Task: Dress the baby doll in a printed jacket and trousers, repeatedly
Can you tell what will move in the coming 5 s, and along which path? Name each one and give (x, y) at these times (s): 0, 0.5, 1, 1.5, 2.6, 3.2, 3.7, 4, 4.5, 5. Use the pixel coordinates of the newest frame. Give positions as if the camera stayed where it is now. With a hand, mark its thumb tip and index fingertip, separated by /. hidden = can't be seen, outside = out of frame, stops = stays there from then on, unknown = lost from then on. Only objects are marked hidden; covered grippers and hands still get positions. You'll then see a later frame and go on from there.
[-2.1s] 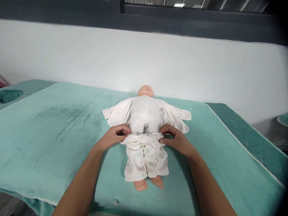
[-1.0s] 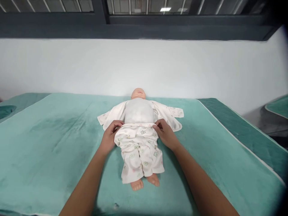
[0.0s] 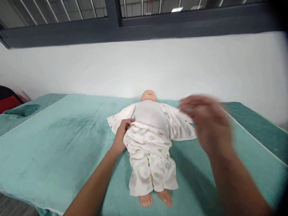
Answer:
white printed baby trousers: (149, 154) (147, 152) (149, 150) (149, 151) (152, 151) (152, 144) stops
left hand: (134, 126)/(132, 126) (136, 118)/(136, 119) (133, 113)/(132, 116) (136, 122)/(137, 124) (137, 115)/(137, 114) (136, 108)/(132, 110) (135, 116)/(135, 118) (136, 123)/(137, 121) (139, 123)/(141, 119) (138, 123)/(138, 120)

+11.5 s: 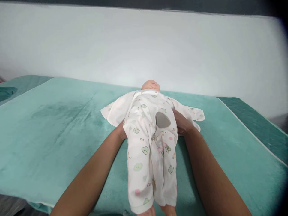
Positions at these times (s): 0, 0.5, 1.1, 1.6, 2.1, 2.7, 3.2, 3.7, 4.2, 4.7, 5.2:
right hand: (162, 114)/(158, 111) (161, 112)/(159, 111) (162, 109)/(160, 109) (162, 110)/(160, 110) (160, 100)/(160, 101) (153, 92)/(157, 95) (156, 95)/(154, 96) (159, 97)/(157, 95) (162, 176)/(158, 168) (154, 201)/(142, 188) (145, 210)/(138, 212)

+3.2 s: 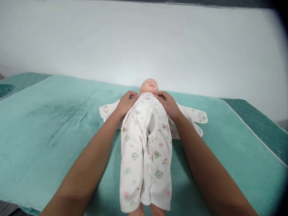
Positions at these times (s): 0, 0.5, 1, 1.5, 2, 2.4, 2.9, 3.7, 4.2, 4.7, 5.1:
white printed baby trousers: (146, 147) (147, 146) (146, 147) (146, 149) (143, 152) (144, 152) (146, 157) (152, 150) (154, 155) (152, 165) (152, 165)
left hand: (139, 95)/(138, 97) (134, 97)/(135, 97) (120, 144)/(123, 140) (131, 215)/(136, 200) outside/(124, 208) outside outside (137, 133)/(138, 127) (132, 134)/(131, 137) (118, 130)/(122, 131) (114, 120)/(108, 117)
right hand: (156, 96)/(155, 96) (160, 98)/(157, 96) (161, 187)/(156, 178) outside/(137, 202) outside outside/(164, 212) outside (161, 136)/(155, 130) (166, 141)/(163, 138) (190, 130)/(183, 128) (188, 127)/(195, 128)

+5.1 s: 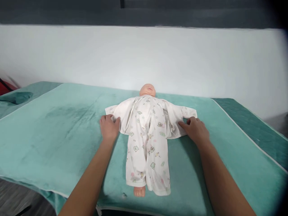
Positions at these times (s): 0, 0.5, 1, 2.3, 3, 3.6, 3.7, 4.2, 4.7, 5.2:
left hand: (118, 118)/(113, 116) (117, 118)/(115, 118) (117, 118)/(116, 117) (154, 115)/(159, 110) (140, 103)/(143, 105) (147, 96)/(147, 97) (147, 95)/(148, 96) (148, 94)/(148, 94) (147, 93)/(147, 93) (146, 95)/(148, 96)
right hand: (180, 121)/(186, 123) (166, 107)/(168, 106) (161, 128)/(166, 125) (150, 106)/(142, 99) (154, 97)/(155, 99) (152, 96)/(152, 99) (152, 93)/(151, 95) (150, 94)/(149, 94) (146, 99)/(148, 96) (152, 97)/(151, 96)

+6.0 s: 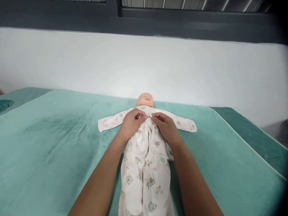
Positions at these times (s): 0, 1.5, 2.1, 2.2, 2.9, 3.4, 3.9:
left hand: (147, 116)/(146, 118) (150, 116)/(149, 115) (147, 117)/(147, 113) (146, 118)/(146, 114) (150, 132)/(148, 133) (148, 128)/(145, 129) (149, 128)/(147, 129)
right hand: (152, 118)/(151, 118) (151, 120)/(151, 116) (150, 122)/(149, 113) (151, 126)/(151, 116) (156, 128)/(159, 132) (161, 129)/(165, 133) (151, 128)/(154, 134)

